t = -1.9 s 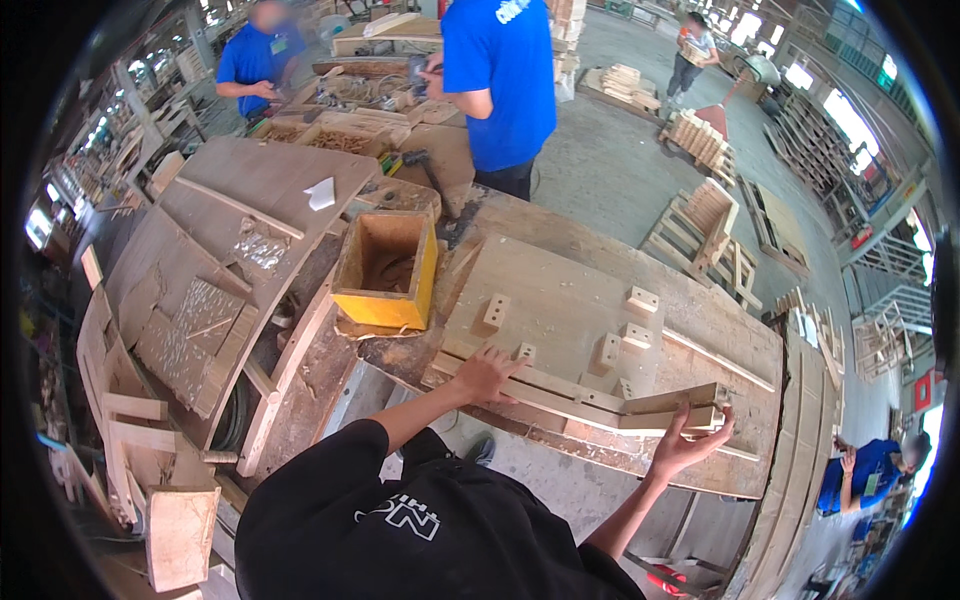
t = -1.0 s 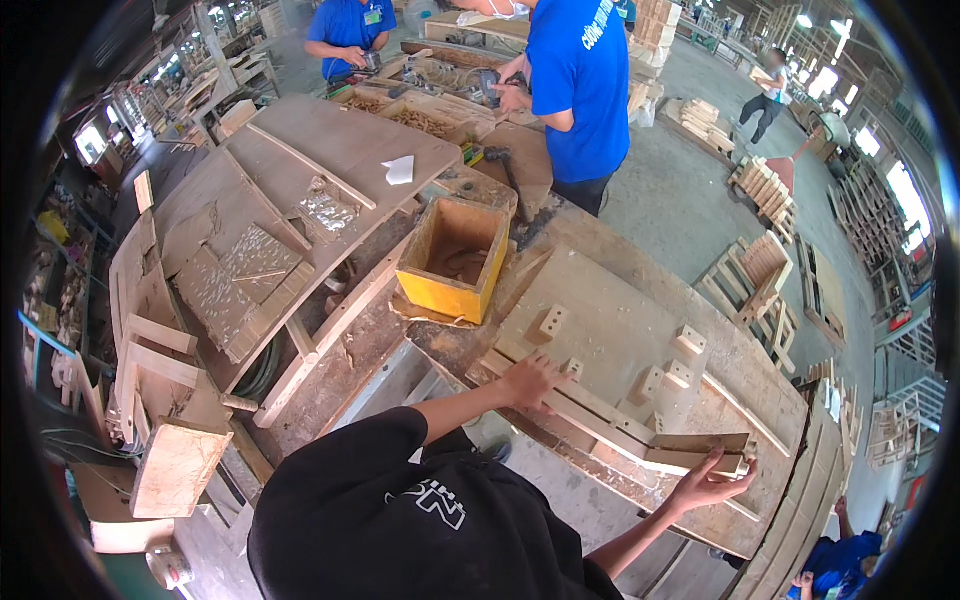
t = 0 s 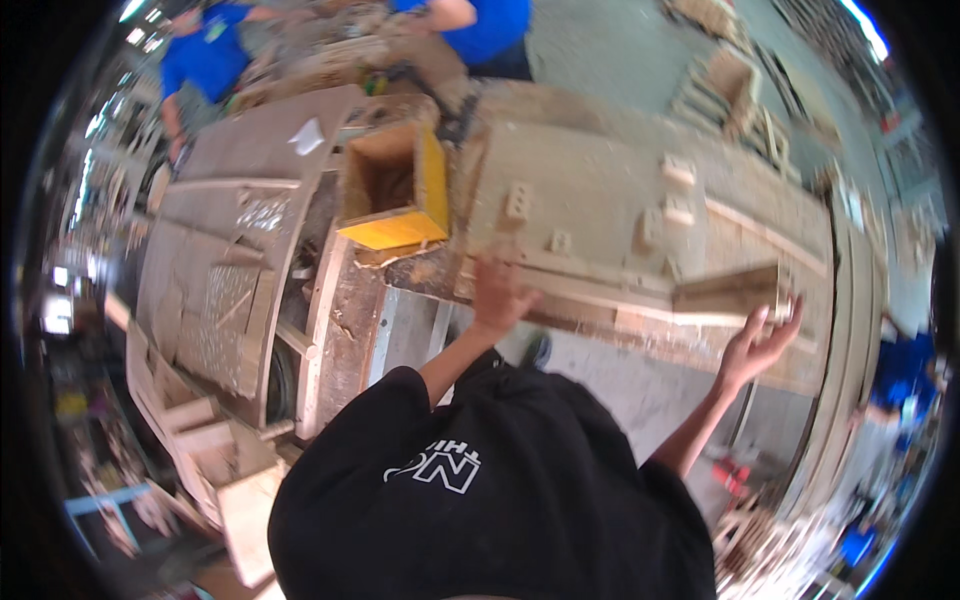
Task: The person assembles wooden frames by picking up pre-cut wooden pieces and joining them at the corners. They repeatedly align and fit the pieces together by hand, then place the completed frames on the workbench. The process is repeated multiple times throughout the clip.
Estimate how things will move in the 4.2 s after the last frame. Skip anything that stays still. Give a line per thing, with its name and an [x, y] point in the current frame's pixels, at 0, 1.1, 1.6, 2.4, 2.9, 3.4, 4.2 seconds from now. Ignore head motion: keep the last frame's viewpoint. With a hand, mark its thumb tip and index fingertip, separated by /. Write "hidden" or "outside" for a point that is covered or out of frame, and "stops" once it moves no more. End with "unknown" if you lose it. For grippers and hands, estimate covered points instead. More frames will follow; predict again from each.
L-shaped mitred wooden frame piece: [630, 303] [658, 312] [644, 341] [692, 276] [740, 299] [822, 273] [814, 265]
left hand: [539, 291]/[517, 244] [525, 313]/[520, 274] [558, 332]/[573, 301] [681, 157]/[700, 138] [796, 132]/[839, 139] [582, 206]/[587, 185] [467, 294]/[460, 288]
right hand: [764, 304]/[799, 296] [747, 440]/[757, 415] [618, 441]/[642, 436] [749, 395]/[773, 410] [791, 392]/[803, 409] [767, 330]/[768, 337] [711, 385]/[723, 394]

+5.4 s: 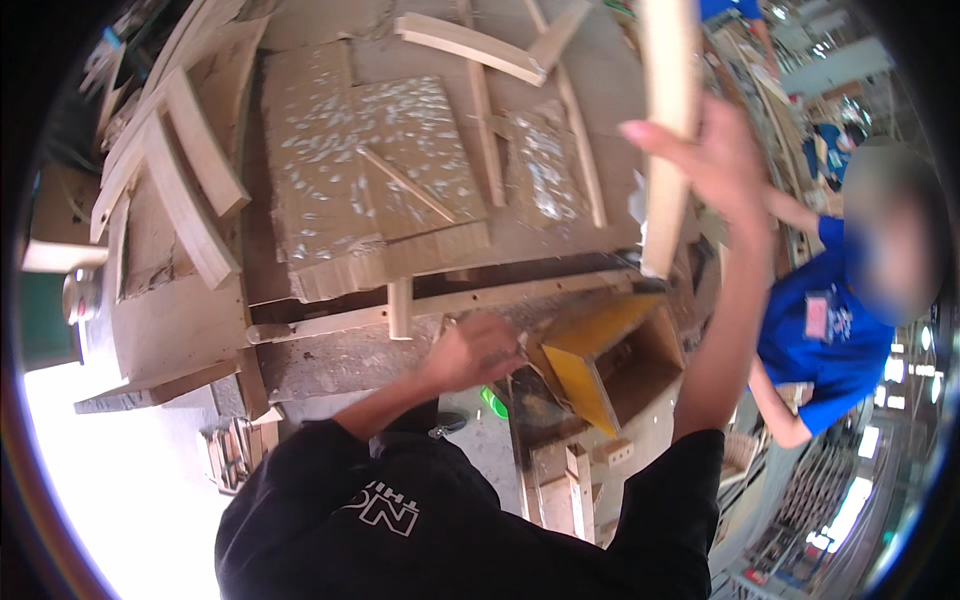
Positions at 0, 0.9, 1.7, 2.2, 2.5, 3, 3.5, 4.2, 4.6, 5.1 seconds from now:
L-shaped mitred wooden frame piece: [670, 105] [577, 563] [583, 568] [578, 565] [582, 587] [554, 559] [655, 573] [701, 568] [693, 569] [633, 563]
left hand: [517, 361]/[510, 347] [531, 501]/[551, 499] [546, 464]/[563, 429] [540, 459]/[560, 421] [531, 499]/[567, 496] [531, 516]/[557, 508] [587, 550]/[634, 535] [616, 550]/[670, 536] [609, 562]/[656, 527] [746, 548]/[751, 556]
right hand: [629, 132]/[656, 118] outside outside outside outside outside/[462, 589] outside outside outside outside

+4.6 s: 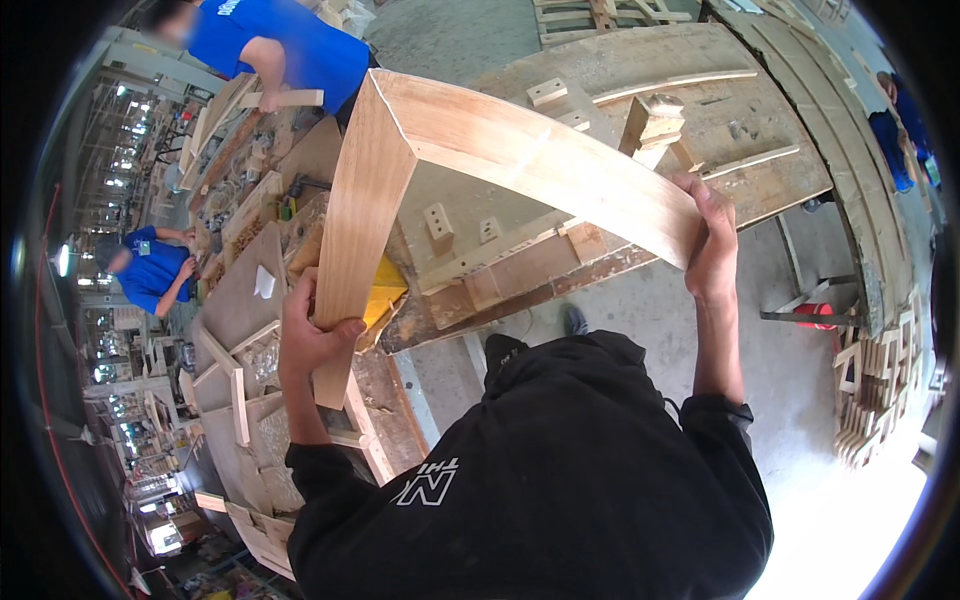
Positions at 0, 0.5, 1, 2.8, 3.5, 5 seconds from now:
L-shaped mitred wooden frame piece: [375, 150] [349, 302] [355, 287] [760, 71] [694, 60] hidden
L-shaped mitred wooden frame piece: [226, 360] [226, 360] [226, 360] [226, 360] [226, 360] [219, 381]
left hand: [366, 326]/[336, 272] [250, 191]/[235, 196] [231, 153]/[224, 161] [431, 203]/[427, 193] [341, 394]/[338, 393] [342, 381]/[344, 381]
right hand: [701, 186]/[660, 183] [645, 209]/[628, 171] [656, 189]/[632, 158] [757, 175]/[760, 189] [751, 126]/[775, 145] [247, 424]/[234, 403]

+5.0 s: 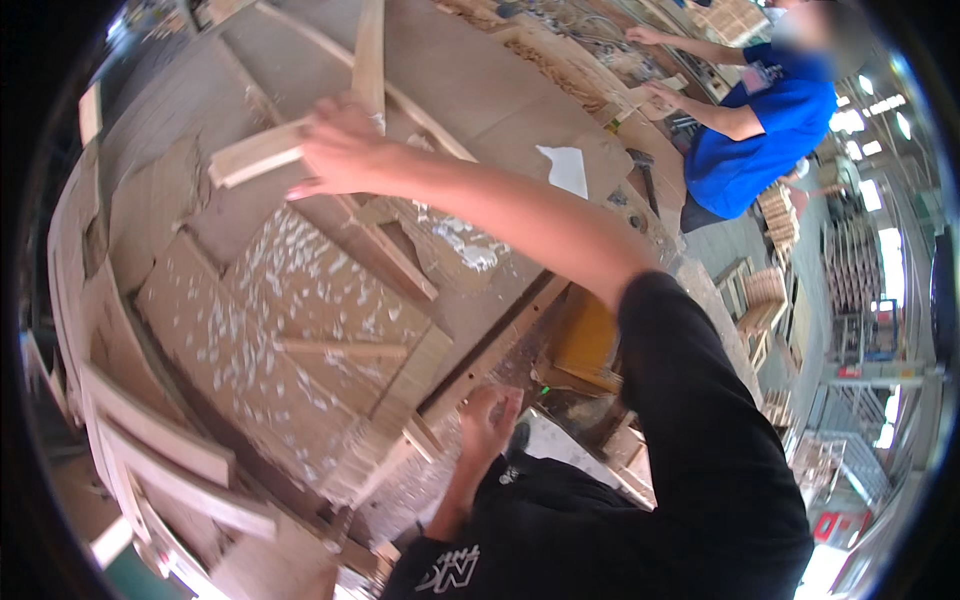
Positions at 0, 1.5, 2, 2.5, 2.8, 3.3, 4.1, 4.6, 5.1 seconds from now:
L-shaped mitred wooden frame piece: [367, 87] [812, 430] [740, 515] [699, 513] [670, 486] [703, 506] [687, 497] [680, 508] [694, 497]
left hand: [518, 395]/[516, 394] [765, 382]/[816, 355] [688, 488]/[717, 454] [632, 489]/[653, 477] [644, 475]/[670, 467] [648, 470]/[678, 448] [620, 447]/[615, 408] [635, 486]/[656, 469] [664, 523]/[685, 487]
right hand: [300, 195]/[325, 135] [920, 420]/[914, 381] [837, 486]/[825, 480] [735, 546]/[743, 539] [722, 549]/[722, 549] [748, 531]/[758, 541] [739, 516]/[757, 534] [672, 598]/[662, 579] [662, 574]/[653, 568]

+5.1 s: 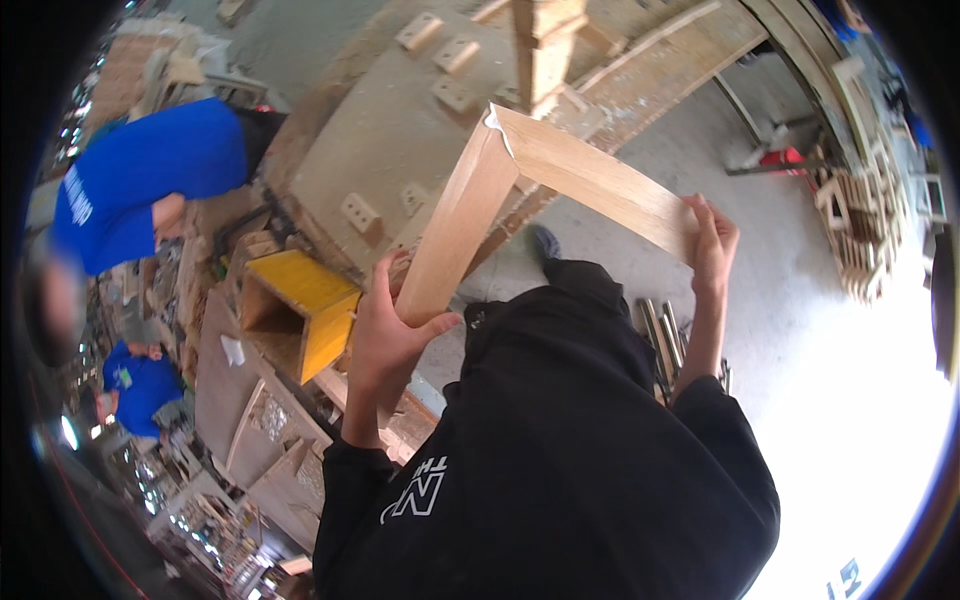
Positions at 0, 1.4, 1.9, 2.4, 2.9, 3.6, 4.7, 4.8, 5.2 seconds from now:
L-shaped mitred wooden frame piece: [483, 172] outside outside outside stops
left hand: [450, 313]/[407, 259] outside [310, 302]/[300, 300] [326, 334]/[316, 333] [275, 316]/[266, 320] [280, 316]/[282, 322] stops
right hand: [696, 199]/[682, 205] [697, 72]/[742, 28] [665, 38]/[691, 20] outside outside outside outside outside outside

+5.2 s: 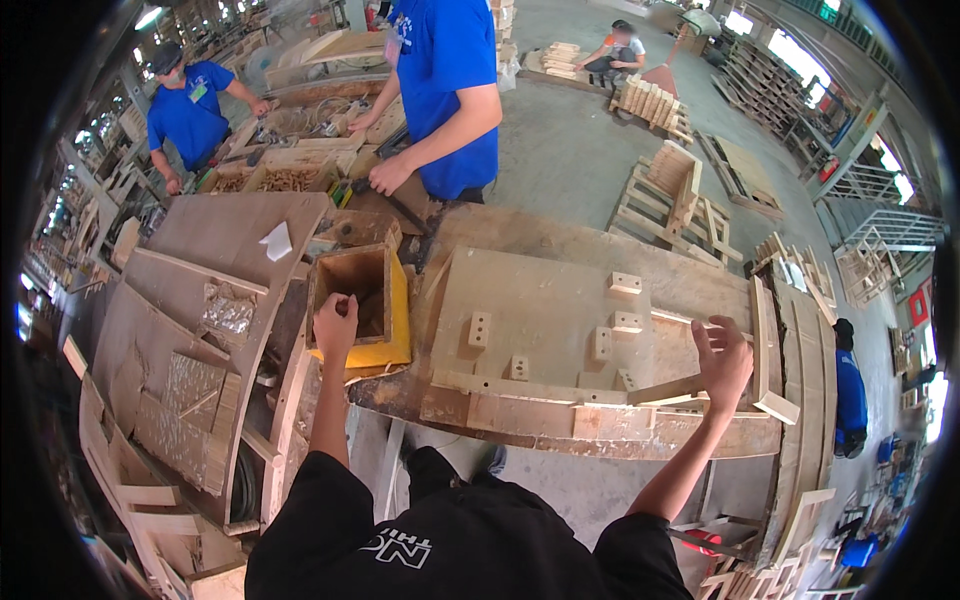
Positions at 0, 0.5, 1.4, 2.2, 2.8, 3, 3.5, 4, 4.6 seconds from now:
L-shaped mitred wooden frame piece: hidden hidden [235, 291] [235, 291] [235, 291] [234, 313] [260, 304] [242, 302] [249, 235]
left hand: [353, 296]/[348, 301] [352, 295]/[347, 300] [358, 296]/[353, 300] [368, 297]/[364, 302] [385, 309]/[382, 302] [410, 316]/[404, 301] [411, 307]/[408, 305] [410, 305]/[407, 303] [407, 311]/[398, 304]
right hand: [695, 323]/[713, 321] [694, 324]/[712, 322] [708, 319]/[721, 316] [732, 309]/[741, 308] [267, 331]/[260, 309] [211, 338]/[205, 307] [210, 344]/[209, 317] [188, 319]/[184, 294] [188, 216]/[193, 197]

